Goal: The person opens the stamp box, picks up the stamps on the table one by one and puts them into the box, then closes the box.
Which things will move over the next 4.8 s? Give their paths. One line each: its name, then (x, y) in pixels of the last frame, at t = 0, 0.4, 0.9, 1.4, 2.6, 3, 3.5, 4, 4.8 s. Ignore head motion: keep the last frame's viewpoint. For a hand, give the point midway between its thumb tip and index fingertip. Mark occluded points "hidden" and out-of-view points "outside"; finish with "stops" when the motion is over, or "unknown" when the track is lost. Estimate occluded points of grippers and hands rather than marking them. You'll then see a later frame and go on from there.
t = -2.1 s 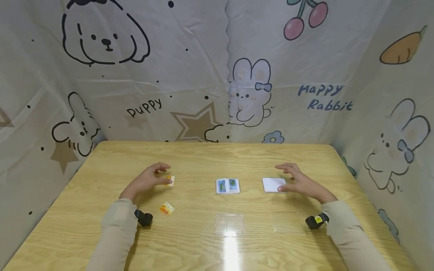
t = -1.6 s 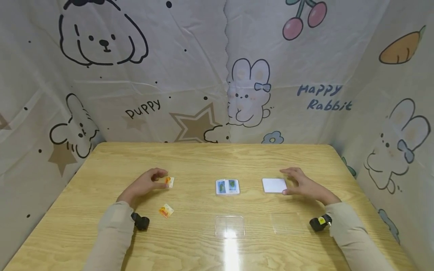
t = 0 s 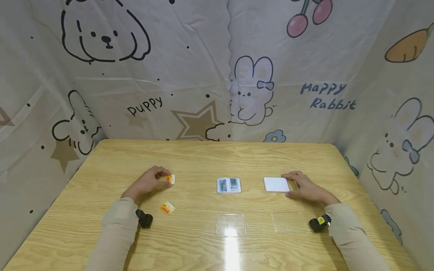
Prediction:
orange and yellow stamp: (170, 179) (175, 173) (194, 167) (217, 165) (263, 177) (269, 180) (270, 182) stops
left hand: (173, 178) (177, 172) (196, 167) (217, 166) (263, 178) (269, 180) (271, 181) (270, 181) (266, 175)

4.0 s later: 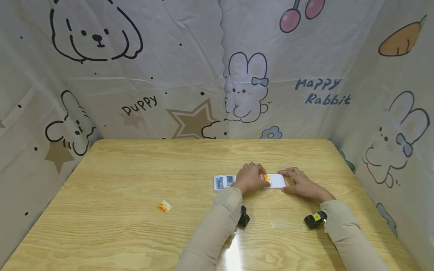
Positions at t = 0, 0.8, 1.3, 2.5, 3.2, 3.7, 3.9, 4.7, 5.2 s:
left hand: (266, 178) (263, 172) (250, 172) (173, 197) (164, 203) (165, 206) (165, 207) (166, 207) (170, 204)

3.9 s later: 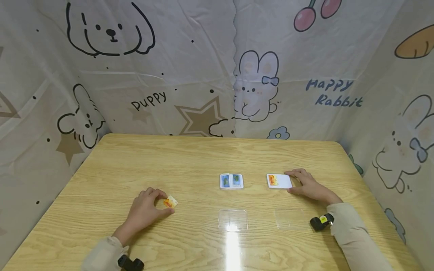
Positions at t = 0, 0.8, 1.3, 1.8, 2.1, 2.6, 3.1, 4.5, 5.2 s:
orange and yellow stamp: (170, 202) (172, 203) (175, 201) (187, 189) (202, 181) (237, 170) (259, 169) (285, 179) (284, 180)
left hand: (172, 202) (173, 203) (176, 200) (188, 189) (203, 182) (237, 171) (259, 170) (282, 179) (283, 180)

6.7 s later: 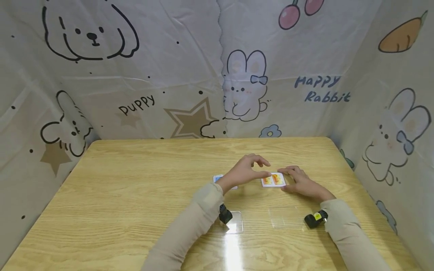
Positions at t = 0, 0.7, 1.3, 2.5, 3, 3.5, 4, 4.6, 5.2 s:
clear plastic lid: (286, 218) (286, 218) (286, 218) (286, 218) (286, 218) (286, 218) (284, 215) (279, 192) (276, 180)
left hand: (268, 169) (257, 180) (263, 196) (276, 212) (276, 212) (275, 215) (272, 213) (269, 191) (266, 179)

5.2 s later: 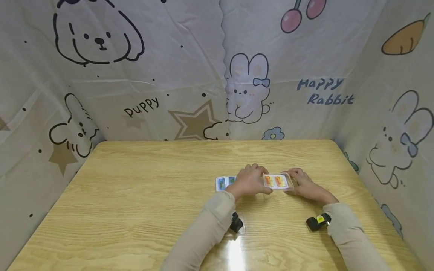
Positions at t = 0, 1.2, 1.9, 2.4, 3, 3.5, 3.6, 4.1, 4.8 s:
left hand: (268, 181) (266, 180) (266, 180) (267, 180) (266, 180) (264, 175) (264, 174) (258, 172) (239, 181)
right hand: (280, 180) (281, 179) (282, 179) (282, 180) (282, 179) (281, 177) (282, 176) (276, 171) (246, 174)

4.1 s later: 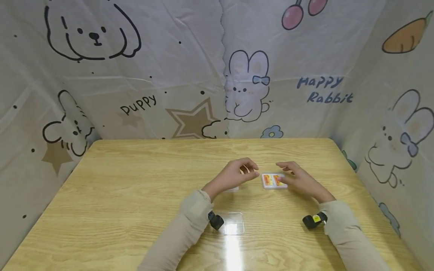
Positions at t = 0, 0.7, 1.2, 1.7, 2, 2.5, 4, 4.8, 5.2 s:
clear plastic lid: (229, 224) (229, 224) (229, 224) (229, 224) (229, 224) (229, 223) (222, 183) (227, 183) (227, 182)
left hand: (257, 171) (239, 181) (224, 198) (221, 211) (220, 216) (221, 221) (215, 184) (219, 180) (219, 181)
right hand: (275, 170) (245, 173) (232, 180) stops

